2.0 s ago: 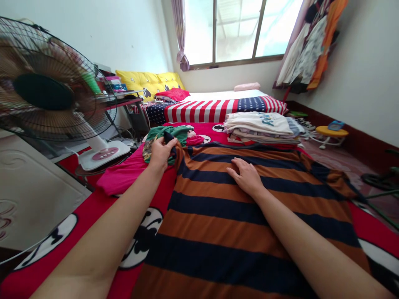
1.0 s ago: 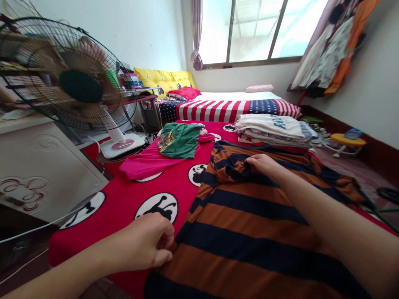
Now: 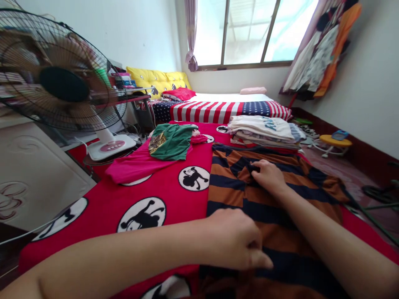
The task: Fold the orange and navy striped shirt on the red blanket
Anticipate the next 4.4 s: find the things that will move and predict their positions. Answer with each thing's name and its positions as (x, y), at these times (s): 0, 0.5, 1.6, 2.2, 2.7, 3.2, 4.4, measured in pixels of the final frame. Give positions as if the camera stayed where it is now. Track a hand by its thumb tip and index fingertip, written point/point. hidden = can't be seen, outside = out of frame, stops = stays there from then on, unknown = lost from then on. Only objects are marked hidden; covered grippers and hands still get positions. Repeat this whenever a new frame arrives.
orange and navy striped shirt: (271, 212) (267, 205) (265, 202) (265, 225) (266, 219) hidden (243, 215)
left hand: (270, 258)/(253, 254) (244, 188)/(239, 172) (245, 188)/(237, 169) (245, 188)/(239, 171) (252, 197)/(249, 178) (246, 184)/(243, 165) (238, 147)/(237, 146)
right hand: (254, 169)/(249, 165) (268, 163)/(261, 164) (221, 146)/(221, 143) (291, 208)/(282, 208) (346, 200)/(352, 204) unknown

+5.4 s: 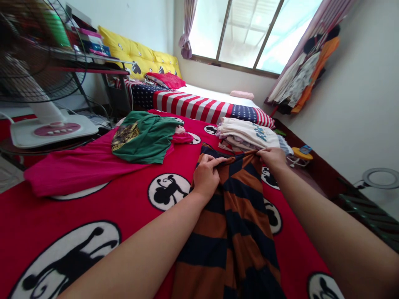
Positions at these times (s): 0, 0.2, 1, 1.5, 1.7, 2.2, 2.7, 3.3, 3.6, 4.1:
orange and navy striped shirt: (228, 216) (227, 216) (228, 217) (228, 223) (226, 229) (226, 229) (227, 239) (233, 186) (235, 185) (235, 235)
left hand: (214, 169)/(226, 159) (213, 169)/(222, 163) (214, 168)/(213, 152) (228, 179)/(224, 166) (228, 179)/(223, 166) (213, 219)/(222, 196) outside (211, 187)/(205, 175) (220, 185)/(213, 169) (173, 270)/(173, 263)
right hand: (258, 154)/(256, 157) (251, 162)/(250, 160) (233, 152)/(231, 149) (239, 170)/(238, 161) (241, 176)/(242, 166) (273, 247)/(257, 227) outside (264, 201)/(263, 194) (259, 191)/(263, 181) (301, 295)/outside

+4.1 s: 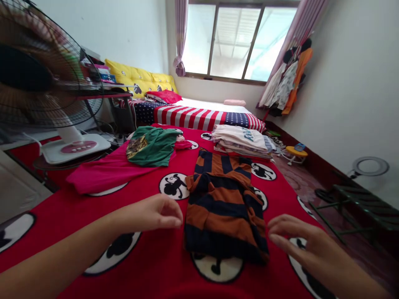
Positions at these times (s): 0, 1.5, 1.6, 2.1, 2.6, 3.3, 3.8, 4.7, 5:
orange and navy striped shirt: (224, 206) (225, 205) (225, 205) (224, 206) (225, 204) (232, 208) (232, 199) (231, 189) (227, 197)
left hand: (183, 228)/(183, 229) (212, 157)/(207, 154) (212, 155)/(208, 153) (223, 170)/(218, 149) (201, 179)/(197, 160) (242, 194)/(259, 185) (255, 161)/(252, 160) (243, 232)/(247, 204) (208, 198)/(198, 198)
right hand: (269, 237)/(270, 244) (234, 162)/(232, 164) (234, 160)/(231, 160) (222, 168)/(219, 162) (247, 169)/(248, 168) (277, 193)/(278, 190) (264, 176)/(261, 169) (258, 181)/(255, 178) (257, 189)/(254, 192)

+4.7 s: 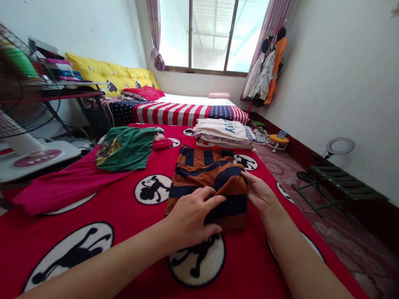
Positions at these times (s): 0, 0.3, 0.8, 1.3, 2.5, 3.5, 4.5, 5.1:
orange and navy striped shirt: (209, 184) (205, 193) (206, 193) (206, 195) (205, 181) (209, 183) (205, 188) (212, 184)
left hand: (222, 228)/(225, 198) (185, 197)/(177, 198) (189, 176)/(183, 166) (191, 166)/(188, 162) (180, 205)/(185, 204) (190, 173)/(187, 172) (183, 161)/(188, 159) (208, 173)/(207, 161)
right hand: (237, 172)/(234, 169) (235, 181)/(234, 183) (230, 181)/(228, 171) (230, 183)/(223, 166) (235, 207)/(231, 205) (244, 190)/(243, 191) (190, 145)/(189, 143) (220, 146)/(223, 149)

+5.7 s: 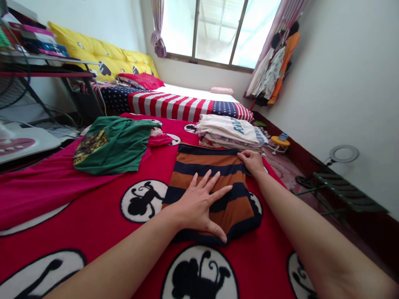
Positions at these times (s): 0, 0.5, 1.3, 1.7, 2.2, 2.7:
orange and navy striped shirt: (215, 189) (212, 187) (208, 187) (211, 187) (214, 191) (212, 187)
left hand: (225, 244)/(232, 186) (230, 234)/(236, 199) (247, 255)/(254, 246) (236, 215)/(241, 209) (204, 186)/(198, 167) (197, 175)/(196, 167)
right hand: (237, 152)/(239, 156) (246, 181)/(246, 183) (259, 197)/(259, 198) (256, 221)/(260, 224) (261, 216)/(262, 215) (221, 222)/(210, 212)

